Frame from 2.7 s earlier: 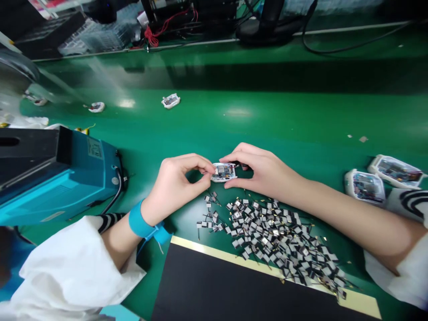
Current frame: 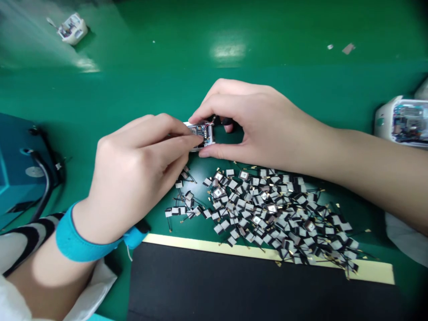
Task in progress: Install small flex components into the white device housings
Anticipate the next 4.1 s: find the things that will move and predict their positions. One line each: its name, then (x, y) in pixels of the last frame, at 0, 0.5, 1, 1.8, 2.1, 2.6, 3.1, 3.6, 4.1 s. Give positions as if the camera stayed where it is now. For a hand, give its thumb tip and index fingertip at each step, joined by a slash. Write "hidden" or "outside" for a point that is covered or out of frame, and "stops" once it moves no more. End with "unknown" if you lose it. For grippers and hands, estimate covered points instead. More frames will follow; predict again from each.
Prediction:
white device housing with circuit board: (200, 136) (200, 136) (197, 136) (189, 139) (191, 140) (186, 129) (191, 133) (193, 138) (196, 146)
small black stick tool: (225, 121) (225, 121) (236, 103) (206, 132) (209, 125) hidden hidden hidden hidden
left hand: (193, 148)/(204, 143) (192, 148)/(202, 145) (194, 146)/(201, 145) (189, 148)/(188, 158) (186, 148)/(195, 153) (189, 155)/(198, 119) (194, 148)/(197, 80) (202, 159)/(189, 76) (204, 166)/(187, 81)
right hand: (199, 154)/(194, 129) (201, 156)/(196, 129) (229, 109)/(214, 111) (194, 142)/(220, 148) (192, 133)/(228, 141) (226, 82)/(241, 80) (202, 142)/(205, 132) (200, 132)/(207, 133) (195, 131)/(194, 133)

